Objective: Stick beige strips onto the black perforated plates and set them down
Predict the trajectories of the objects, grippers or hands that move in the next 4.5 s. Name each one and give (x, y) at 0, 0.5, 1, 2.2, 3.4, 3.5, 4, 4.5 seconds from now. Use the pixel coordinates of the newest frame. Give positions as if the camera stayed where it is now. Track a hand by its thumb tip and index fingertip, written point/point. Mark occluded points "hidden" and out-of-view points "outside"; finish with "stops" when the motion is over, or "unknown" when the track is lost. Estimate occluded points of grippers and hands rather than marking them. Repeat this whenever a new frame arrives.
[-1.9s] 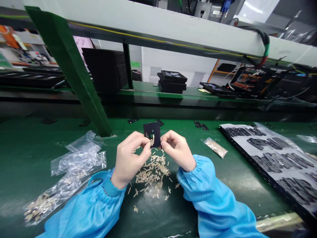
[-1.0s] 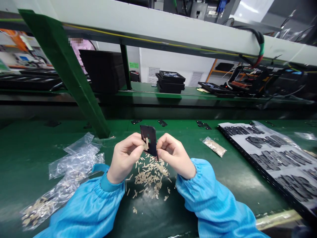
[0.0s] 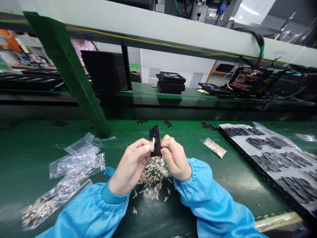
black perforated plate: (155, 141) (154, 140) (153, 140) (152, 128) (152, 136) stops
small bunch of beige strips: (153, 144) (152, 143) (152, 144) (151, 135) hidden hidden (154, 143) (152, 142)
left hand: (153, 146)/(151, 150) (152, 145)/(150, 151) (151, 147)/(151, 153) (150, 137)/(151, 141) (152, 146)/(155, 149) (152, 146)/(154, 150) (149, 145)/(151, 150) (147, 144)/(149, 149)
right hand: (162, 149)/(162, 154) (151, 158)/(157, 152) (159, 152)/(160, 159) (159, 127)/(158, 133) (156, 143)/(156, 148) (157, 144)/(156, 148) (161, 143)/(160, 149) (158, 141)/(157, 145)

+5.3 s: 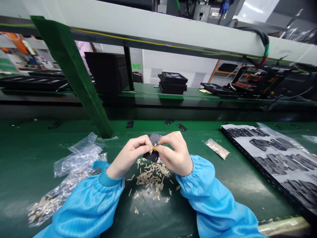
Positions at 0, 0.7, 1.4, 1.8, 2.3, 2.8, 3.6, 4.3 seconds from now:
black perforated plate: (153, 147) (150, 139) (150, 139) (150, 139) (149, 139) (148, 141) (148, 143) (147, 149)
small bunch of beige strips: (154, 148) (153, 146) (153, 147) (153, 148) (151, 146) (149, 147) (148, 149) (145, 155)
left hand: (150, 146)/(148, 153) (149, 147)/(152, 151) (147, 148)/(151, 152) (147, 148)/(151, 153) (145, 148)/(150, 153) (143, 148)/(148, 155) (143, 150)/(148, 156) (140, 153)/(143, 163)
right hand: (161, 146)/(155, 151) (163, 144)/(163, 148) (161, 145)/(162, 149) (160, 147)/(163, 152) (164, 146)/(162, 153) (163, 150)/(161, 154) (163, 151)/(164, 158) (161, 163)/(166, 168)

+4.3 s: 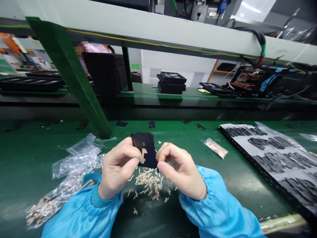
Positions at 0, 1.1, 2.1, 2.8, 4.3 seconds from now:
black perforated plate: (145, 149) (152, 149) (150, 147) (149, 139) (145, 132)
small bunch of beige strips: (143, 156) (148, 151) (146, 150) (150, 144) (149, 138)
left hand: (138, 154)/(141, 164) (148, 151)/(146, 160) (147, 150)/(146, 157) (145, 144)/(146, 149) (150, 138)/(150, 143)
right hand: (158, 163)/(163, 169) (159, 159)/(162, 166) (146, 180)/(158, 161) (161, 140)/(166, 151) (155, 137)/(157, 140)

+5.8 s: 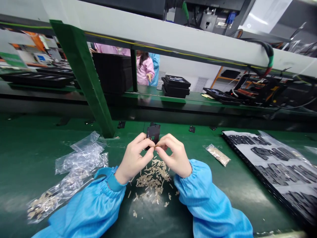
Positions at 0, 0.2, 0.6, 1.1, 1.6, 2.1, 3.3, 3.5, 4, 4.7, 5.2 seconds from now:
black perforated plate: (153, 136) (151, 136) (152, 138) (149, 136) (151, 141) (151, 141) stops
left hand: (152, 147)/(154, 152) (150, 144)/(151, 149) (149, 144)/(148, 151) (152, 145)/(154, 138) (153, 150)/(149, 130) (152, 152)/(150, 132) (153, 156)/(153, 136) (152, 155)/(152, 135) (152, 154)/(150, 132) stops
right hand: (157, 148)/(156, 150) (161, 145)/(159, 150) (162, 149)/(156, 149) (165, 143)/(165, 147) (164, 146)/(165, 150) (164, 146)/(165, 151) (162, 149)/(164, 153) (162, 149)/(164, 153) (162, 149)/(164, 153) stops

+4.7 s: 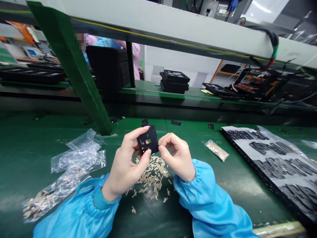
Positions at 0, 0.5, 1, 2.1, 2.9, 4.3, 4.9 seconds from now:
black perforated plate: (148, 141) (148, 141) (147, 141) (151, 146) (153, 144) (184, 124) (184, 124)
black perforated plate: (114, 120) (114, 120) (114, 120) (114, 120) (114, 120) (142, 119) (136, 118)
left hand: (150, 150)/(148, 127) (150, 151)/(147, 128) (148, 149)/(140, 123) (152, 154)/(150, 128) (154, 151)/(151, 133) (140, 123)/(140, 120) (134, 121)/(134, 119)
right hand: (160, 147)/(163, 151) (159, 148)/(163, 152) (160, 153)/(163, 157) (158, 156)/(160, 162) (152, 160)/(153, 151) (151, 134)/(153, 133) (140, 146)/(140, 144)

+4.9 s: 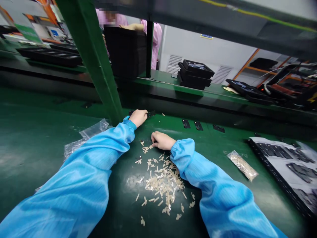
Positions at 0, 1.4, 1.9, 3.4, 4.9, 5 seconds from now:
black perforated plate: (151, 114) (173, 148) (184, 148) (177, 147) stops
beige strip: hidden (177, 141) (185, 145) (180, 142) stops
left hand: (149, 116)/(148, 114) (175, 141)/(176, 145) (184, 148)/(182, 154) (178, 146)/(179, 152) stops
right hand: (153, 146)/(152, 143) (179, 144)/(183, 143) (185, 148)/(191, 144) (184, 146)/(179, 148) (185, 145)/(182, 150) (184, 147)/(180, 148)

